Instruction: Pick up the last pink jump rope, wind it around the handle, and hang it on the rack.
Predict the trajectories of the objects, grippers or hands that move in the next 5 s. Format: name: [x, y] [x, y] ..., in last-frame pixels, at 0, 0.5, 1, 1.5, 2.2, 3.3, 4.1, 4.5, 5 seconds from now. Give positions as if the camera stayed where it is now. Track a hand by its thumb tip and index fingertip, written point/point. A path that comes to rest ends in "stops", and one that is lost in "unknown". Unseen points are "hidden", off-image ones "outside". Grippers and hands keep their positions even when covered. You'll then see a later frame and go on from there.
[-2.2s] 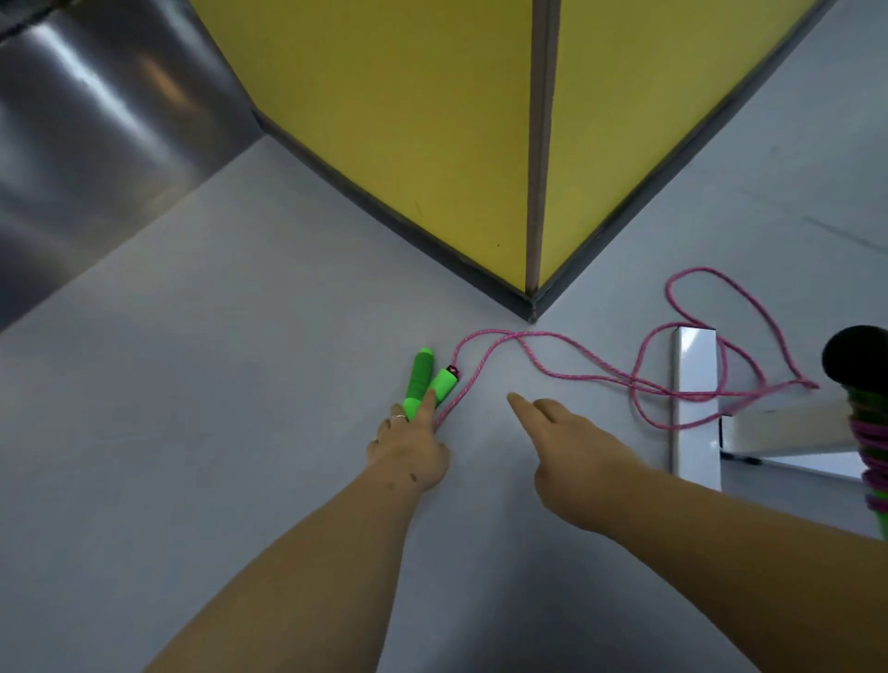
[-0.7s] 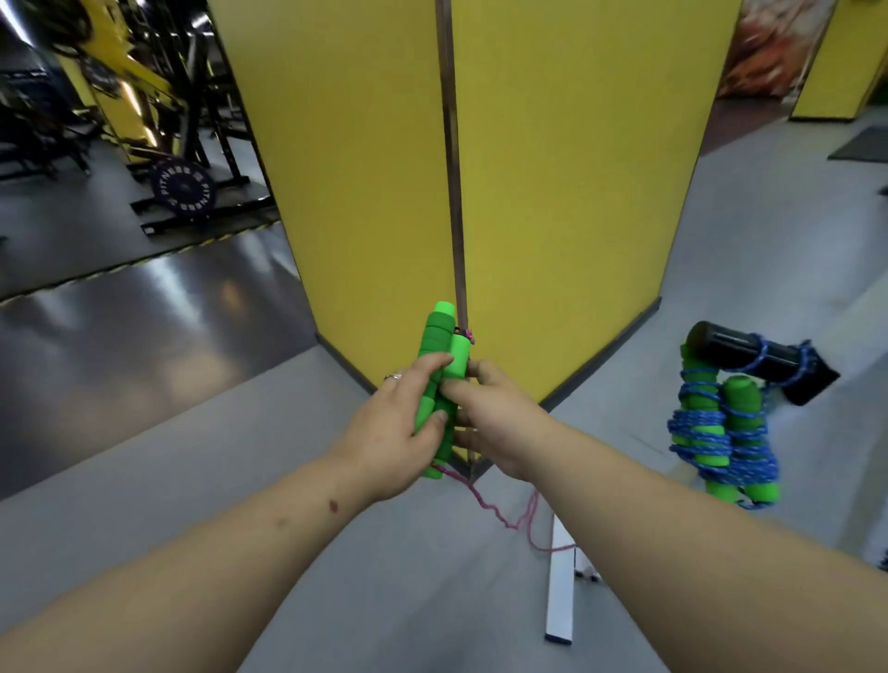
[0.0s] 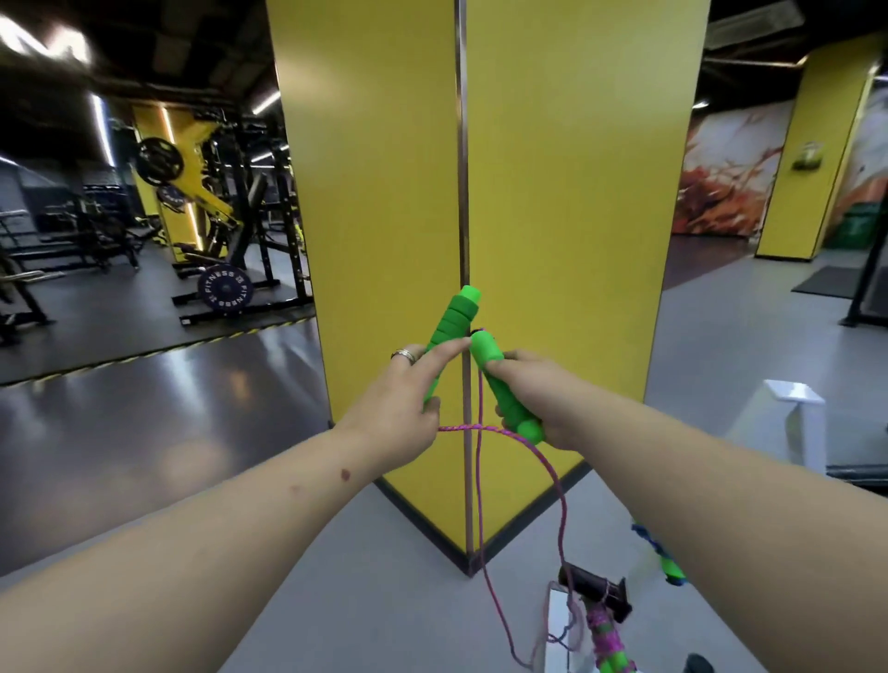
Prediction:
pink jump rope with green handles: [475, 368] [456, 328] [466, 274] [462, 263] [486, 388] [419, 400] [389, 315] [404, 402] [398, 338]
left hand: [434, 396]/[470, 334] [448, 374]/[469, 284] [485, 333]/[456, 208] [481, 330]/[451, 195] [414, 344]/[496, 266] [373, 411]/[399, 412] [393, 370]/[403, 351] [373, 434]/[385, 410] [398, 379]/[393, 345]
right hand: [489, 366]/[490, 373] [489, 340]/[476, 320] [468, 220]/[456, 233] [462, 174]/[444, 201] [436, 373]/[421, 360] [426, 318]/[454, 339] [440, 318]/[447, 352] [406, 332]/[433, 331] [422, 354]/[450, 368]

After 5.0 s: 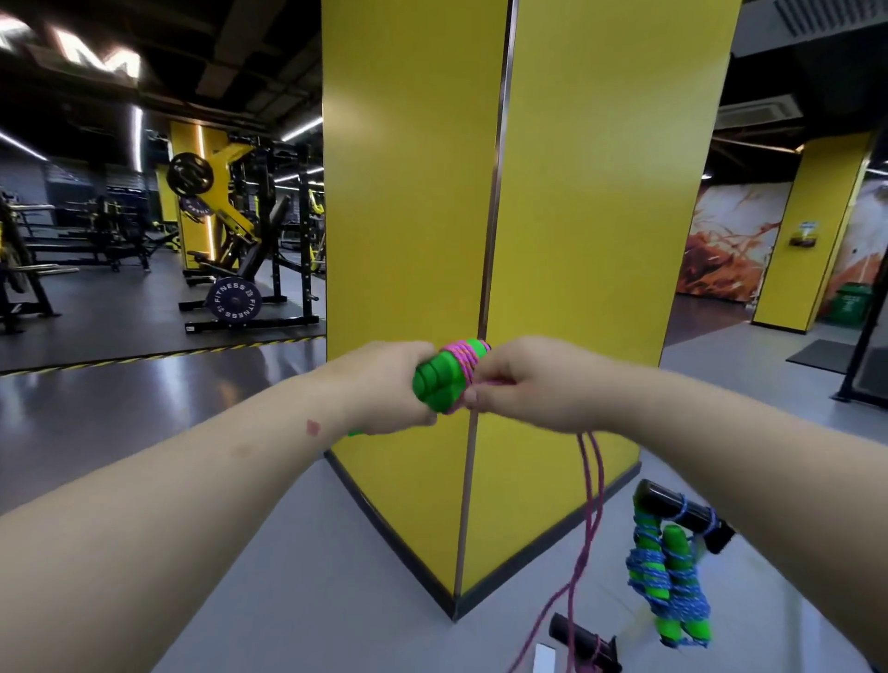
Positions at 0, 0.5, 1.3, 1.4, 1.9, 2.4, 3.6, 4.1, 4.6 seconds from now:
pink jump rope with green handles: [441, 379] [478, 354] [464, 395] [472, 437] [463, 350] [544, 321] [441, 322] [425, 328] [426, 346]
left hand: [435, 416]/[434, 384] [453, 387]/[458, 335] [434, 396]/[450, 362] [436, 430]/[462, 396] [439, 352]/[425, 322] [485, 340]/[495, 319] [476, 345]/[491, 349] [469, 351]/[483, 347] [468, 370]/[485, 363]
right hand: [465, 396]/[487, 411] [489, 378]/[497, 404] [470, 383]/[491, 393] [484, 342]/[498, 343] [460, 400]/[480, 421] [524, 333]/[517, 343] [547, 385]/[520, 365] [519, 362]/[501, 356] [524, 354]/[514, 335]

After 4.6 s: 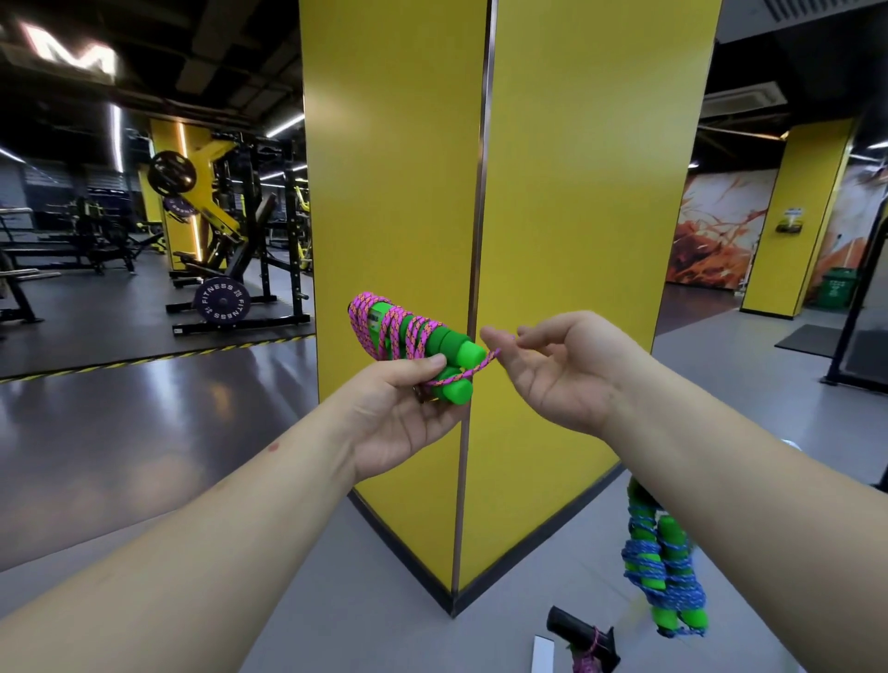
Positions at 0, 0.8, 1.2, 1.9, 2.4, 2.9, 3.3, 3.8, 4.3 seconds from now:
pink jump rope with green handles: [409, 341] [451, 373] [475, 409] [489, 414] [484, 448] [488, 557] [489, 593] [510, 599] [531, 623]
left hand: [452, 366]/[470, 357] [490, 388]/[482, 404] [491, 423]/[515, 441] [465, 377]/[522, 426] [488, 466]/[505, 470] [501, 565]/[501, 578] [502, 600]/[500, 605] [526, 604]/[518, 605] [549, 629]/[550, 634]
right hand: [510, 347]/[500, 327] [493, 375]/[502, 381] [506, 387]/[518, 386] [519, 379]/[522, 381] [512, 415]/[531, 409] [506, 533]/[522, 544] [529, 591]/[525, 593] [553, 628]/[542, 616] [548, 621]/[557, 639]

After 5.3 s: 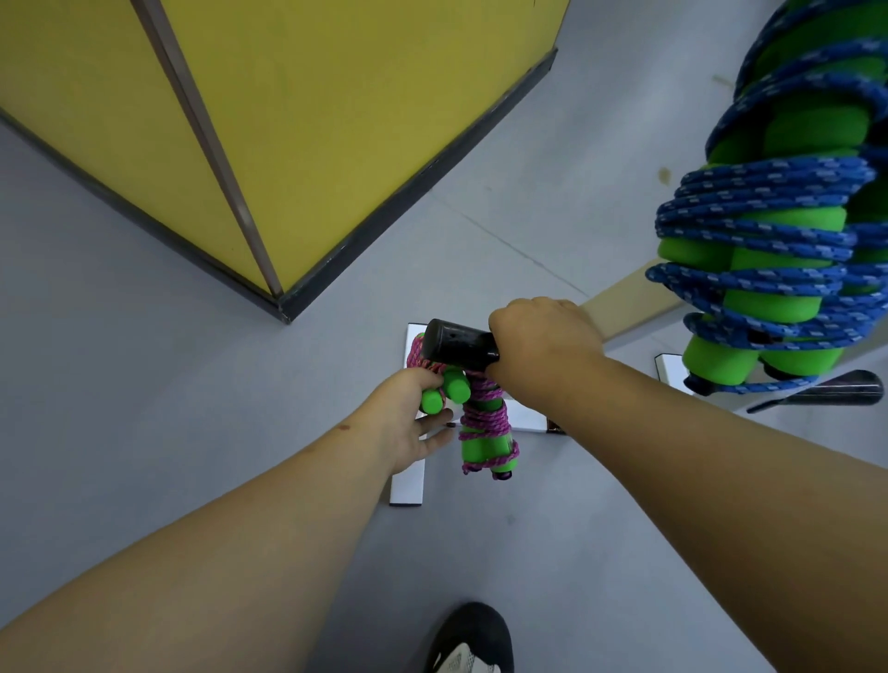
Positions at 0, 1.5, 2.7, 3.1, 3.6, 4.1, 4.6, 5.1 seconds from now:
pink jump rope with green handles: [437, 375] [335, 331] hidden hidden hidden hidden hidden hidden
left hand: [443, 386]/[448, 384] [353, 385]/[354, 349] unknown
right hand: [502, 359]/[509, 347] [433, 331]/[406, 307] unknown

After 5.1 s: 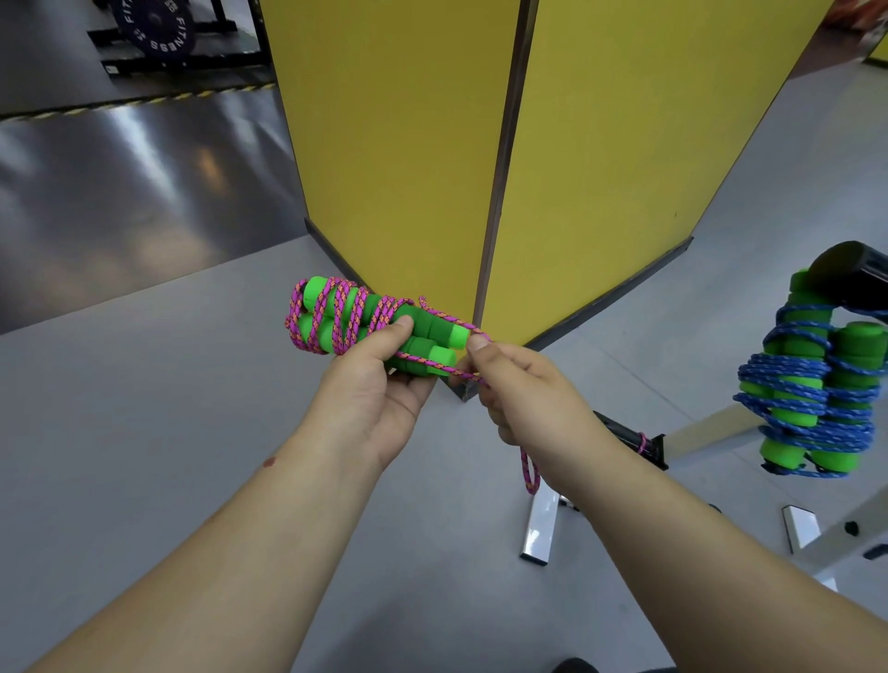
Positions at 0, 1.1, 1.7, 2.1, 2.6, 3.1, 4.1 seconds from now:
pink jump rope with green handles: [372, 326] [413, 342] [393, 350] [397, 343] [427, 347] [406, 335] [470, 368]
left hand: [417, 325]/[423, 323] [434, 336]/[453, 336] [450, 358]/[389, 343] [426, 349]/[431, 352] [441, 345]/[455, 344] [444, 317]/[398, 330] [509, 379]/[460, 353]
right hand: [475, 334]/[457, 381] [456, 383]/[471, 405] [495, 347]/[492, 372] [495, 348]/[459, 348] [487, 380]/[449, 361] [493, 369]/[462, 337] [518, 365]/[514, 364]

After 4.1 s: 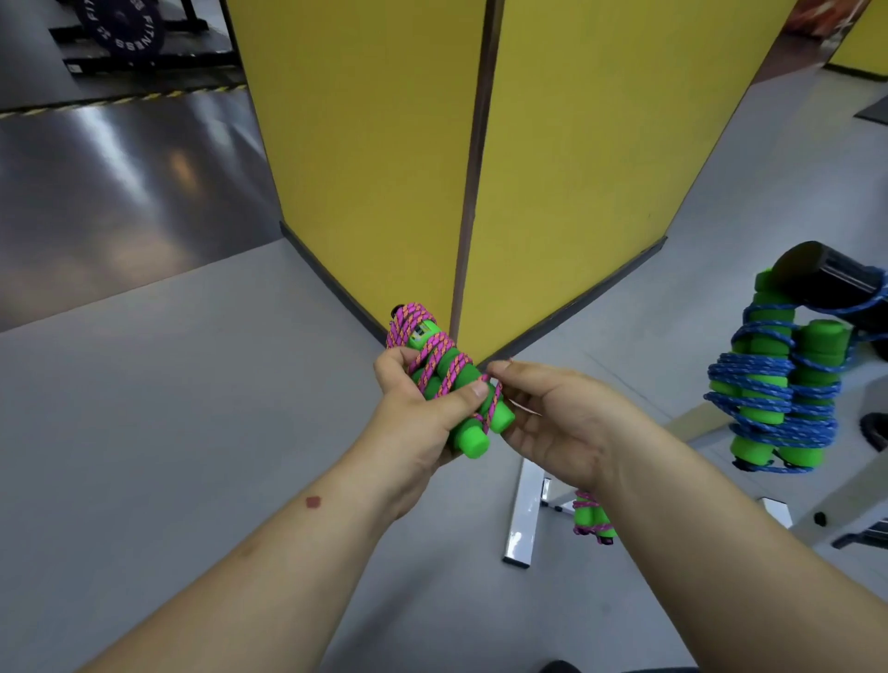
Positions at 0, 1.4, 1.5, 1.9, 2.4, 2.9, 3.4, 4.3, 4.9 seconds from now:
pink jump rope with green handles: [441, 375] [519, 431] [517, 428] [516, 416] [516, 425] [533, 444] [545, 451] [563, 452] [581, 467]
left hand: [481, 385]/[431, 359] [547, 424]/[512, 436] [546, 422]/[512, 432] [548, 418]/[510, 415] [544, 421]/[506, 424] [559, 450]/[517, 444] [555, 439]/[560, 441] [567, 445]/[578, 446] [577, 475]/[599, 468]
right hand: [490, 370]/[486, 370] [584, 415]/[565, 418] [583, 413]/[565, 418] [590, 413]/[576, 418] [591, 411]/[569, 410] [597, 434]/[579, 429] [597, 435]/[573, 414] [609, 447]/[603, 439] [613, 447]/[617, 434]

